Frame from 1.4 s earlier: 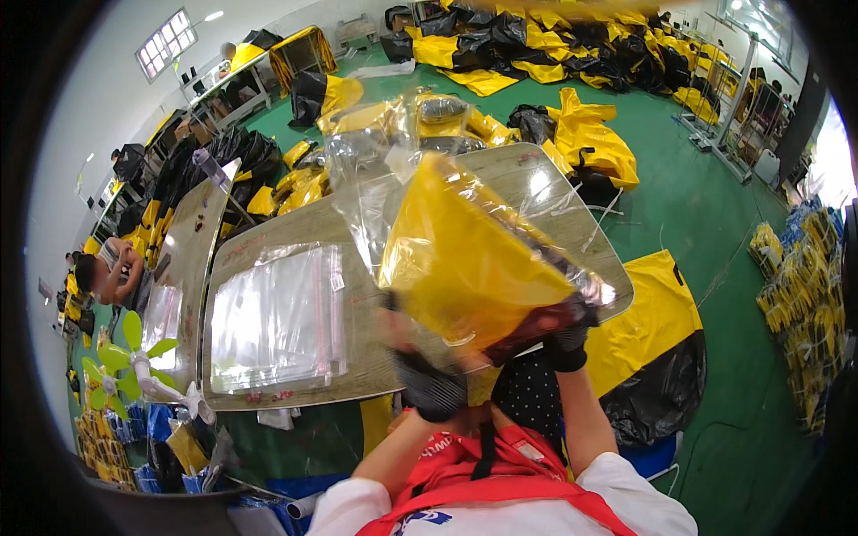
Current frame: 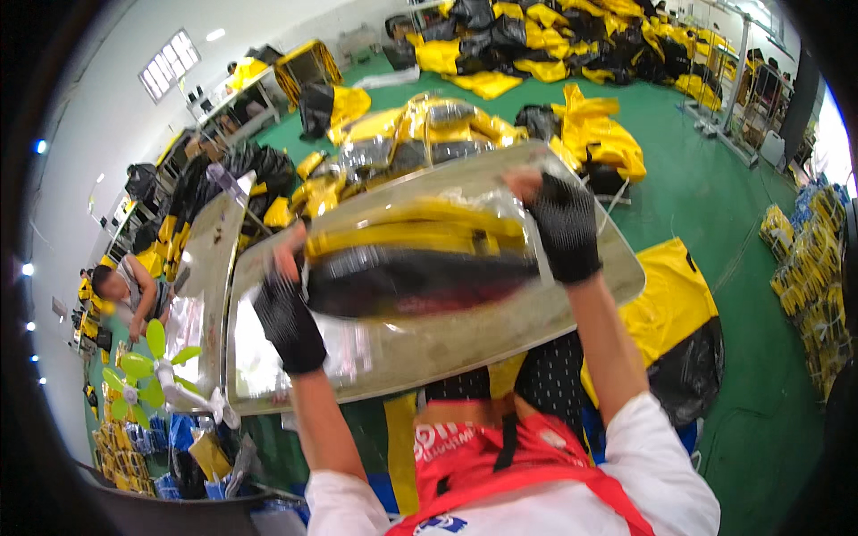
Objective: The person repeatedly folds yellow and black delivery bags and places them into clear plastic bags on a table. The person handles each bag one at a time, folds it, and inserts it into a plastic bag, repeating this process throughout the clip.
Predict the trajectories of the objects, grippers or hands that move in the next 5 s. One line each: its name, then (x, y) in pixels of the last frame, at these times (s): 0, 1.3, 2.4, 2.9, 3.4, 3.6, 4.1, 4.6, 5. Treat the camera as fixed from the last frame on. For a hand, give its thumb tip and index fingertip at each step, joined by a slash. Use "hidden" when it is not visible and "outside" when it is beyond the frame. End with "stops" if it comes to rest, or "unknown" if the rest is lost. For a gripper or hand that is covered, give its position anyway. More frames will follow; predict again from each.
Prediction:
folded yellow and black bag in clear plastic: (418, 261) (468, 391) (461, 380) (468, 393) (432, 88) (460, 118) stops
clear plastic bag: hidden (526, 250) (526, 250) (526, 250) (526, 250) (534, 261) (511, 325) (547, 340) (442, 330)
left hand: (284, 257)/(298, 238) (367, 283)/(390, 294) (378, 374)/(390, 366) (421, 390)/(417, 365) (456, 232)/(434, 225) (472, 275)/(460, 280) (424, 292)/(396, 264) (456, 411)/(464, 365) (442, 398)/(407, 358)
right hand: (520, 184)/(515, 175) (393, 292)/(397, 291) (534, 329)/(520, 328) (510, 367)/(510, 335) (595, 343)/(594, 339) (570, 330)/(580, 316) (555, 369)/(545, 367) (588, 277)/(579, 283) (440, 280)/(439, 278)

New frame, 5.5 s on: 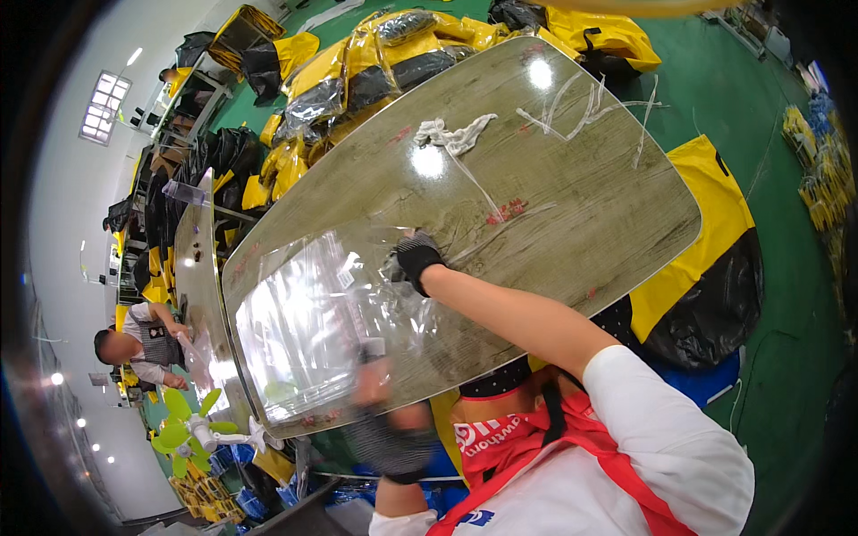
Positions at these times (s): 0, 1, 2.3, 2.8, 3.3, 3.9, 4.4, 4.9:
yellow and black delivery bag: (704, 255) (694, 251) (557, 217) (483, 292) (472, 360) (488, 366) (508, 369) (507, 330)
clear plastic bag: (369, 301) (425, 236) hidden (322, 315) stops
left hand: (352, 369)/(333, 347) (380, 324)/(367, 297) (266, 282)/(244, 258) (369, 309)/(334, 292) (533, 284)/(527, 247) (303, 391)/(281, 364) (508, 379)/(511, 332) (406, 397)/(414, 368)
right hand: (398, 248)/(398, 246) (596, 293)/(607, 277) (567, 361)/(567, 325) (567, 112)/(582, 63) (639, 293)/(630, 285) (618, 289)/(628, 220) (607, 401)/(595, 393) (585, 232)/(582, 222)

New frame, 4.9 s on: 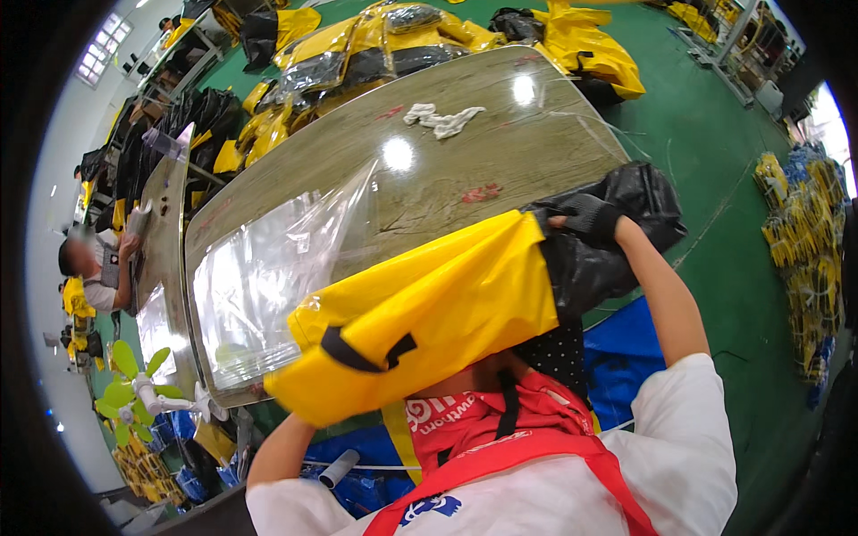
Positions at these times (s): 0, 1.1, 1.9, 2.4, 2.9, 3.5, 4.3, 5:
yellow and black delivery bag: (476, 295) (491, 274) (444, 298) (433, 304) (489, 274) (487, 289) (550, 227) (501, 237)
left hand: (363, 365)/(373, 338) (562, 259)/(539, 219) (400, 317)/(389, 281) (312, 363)/(320, 348) (533, 247)/(509, 217) (539, 240)/(529, 209) (488, 214)/(477, 224) (290, 262)/(288, 268)
right hand: (553, 222)/(550, 215) (643, 208)/(652, 191) (506, 330)/(502, 286) (419, 310)/(423, 262) (495, 303)/(470, 285) (551, 320)/(555, 280) (597, 259)/(594, 239) (565, 253)/(555, 235)

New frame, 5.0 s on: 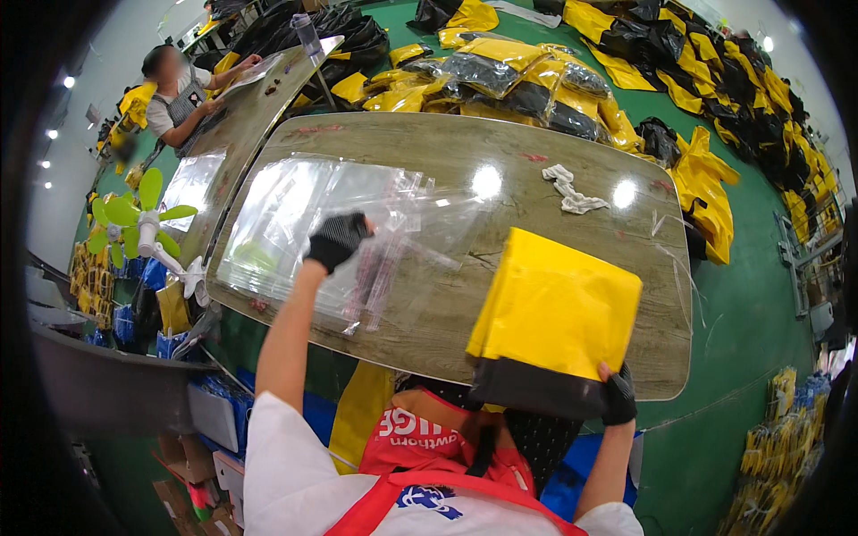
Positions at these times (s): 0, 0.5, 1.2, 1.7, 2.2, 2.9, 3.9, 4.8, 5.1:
yellow and black delivery bag: (556, 322) (532, 325) (604, 372) (564, 390) (571, 391) (565, 409) (573, 396) (498, 404) (444, 433)
clear plastic bag: (375, 234) (381, 221) (433, 275) (441, 282) (333, 305) (487, 271) (473, 280) (483, 283) (468, 308)
left hand: (365, 226)/(359, 228) (407, 223)/(401, 218) (465, 327)/(472, 295) (458, 342)/(469, 295) (235, 276)/(239, 263) (487, 339)/(491, 306) (489, 338)/(493, 316) (475, 333)/(477, 324) (429, 387)/(445, 368)
right hand: (600, 365)/(599, 346) (585, 358)/(580, 343) (643, 417)/(638, 402) (610, 422)/(608, 404) (615, 429)/(611, 412) (615, 442)/(615, 422) (628, 419)/(620, 404) (550, 437)/(554, 411) (543, 362)/(540, 357)

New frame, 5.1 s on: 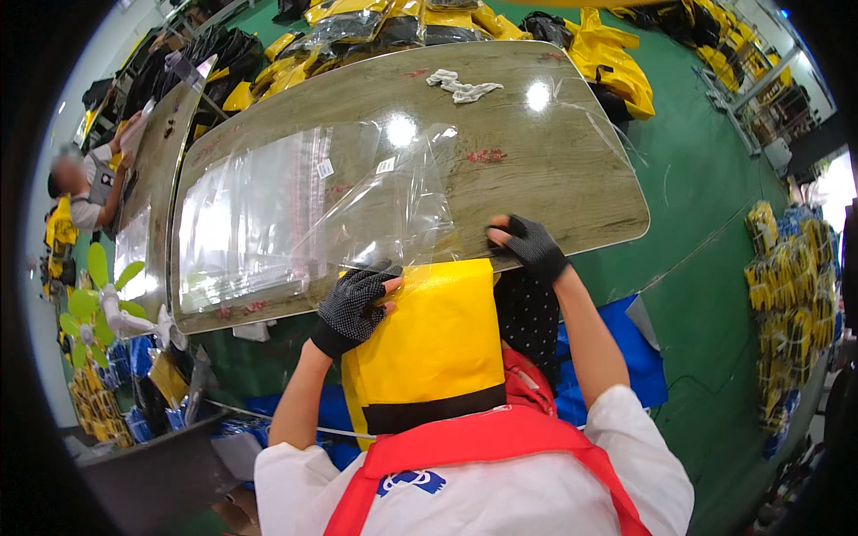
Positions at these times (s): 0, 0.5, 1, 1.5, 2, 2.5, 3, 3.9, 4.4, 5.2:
yellow and black delivery bag: (426, 346) (432, 346) (430, 345) (433, 345) (445, 349) (454, 343) (456, 347) (471, 349) (485, 351) (488, 246)
clear plastic bag: (389, 208) (428, 209) (419, 210) (432, 214) (459, 216) (447, 206) (448, 217) (480, 251) (482, 285) (458, 230)
left hand: (392, 306)/(398, 280) (391, 313)/(387, 280) (383, 315)/(382, 290) (373, 314)/(366, 293) (385, 360)/(387, 338) (380, 308)/(393, 305) (385, 364)/(391, 340) (416, 354)/(417, 321) (441, 374)/(431, 339) (463, 347)/(457, 334)
right hand: (493, 241)/(490, 239) (486, 275)/(482, 275) (496, 267)/(487, 267) (497, 293)/(494, 284) (513, 354)/(508, 332) (514, 286)/(507, 286) (512, 393)/(514, 344) (531, 380)/(522, 343) (552, 322)/(547, 308) (575, 323)/(579, 258)

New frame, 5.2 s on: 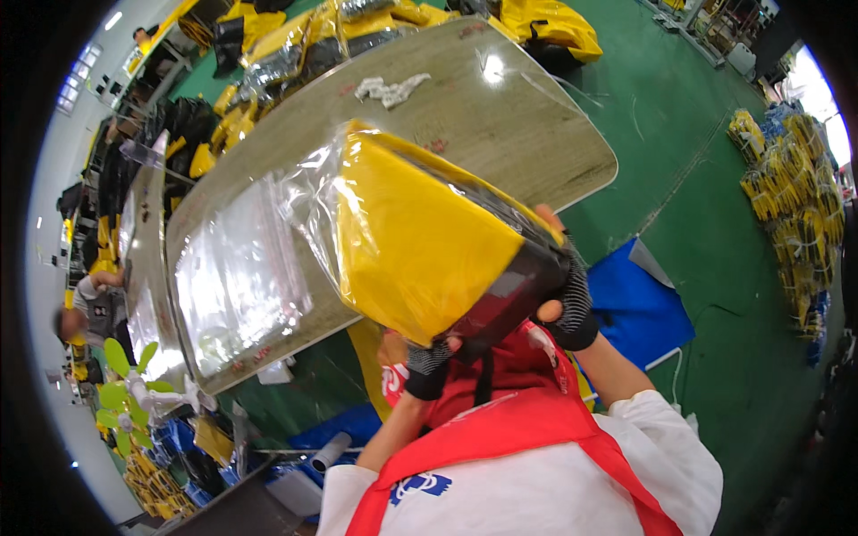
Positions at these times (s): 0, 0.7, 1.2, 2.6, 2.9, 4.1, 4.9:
yellow and black delivery bag: (442, 241) (423, 182) (410, 195) (430, 314) (424, 303) (431, 301) (391, 244)
clear plastic bag: (409, 234) (384, 159) (429, 189) (413, 275) (407, 264) (426, 280) (377, 219)
left hand: (456, 342)/(448, 331) (525, 255)/(517, 207) (476, 319)/(472, 294) (300, 215)/(320, 210) (299, 206)/(318, 204) (328, 286)/(332, 265) (218, 279)/(208, 284)
right hand: (535, 299)/(532, 227) (535, 219)/(515, 200) (497, 196)/(507, 127) (427, 143)/(426, 136) (311, 201)/(315, 198) (513, 240)/(495, 219) (437, 156)/(422, 149)

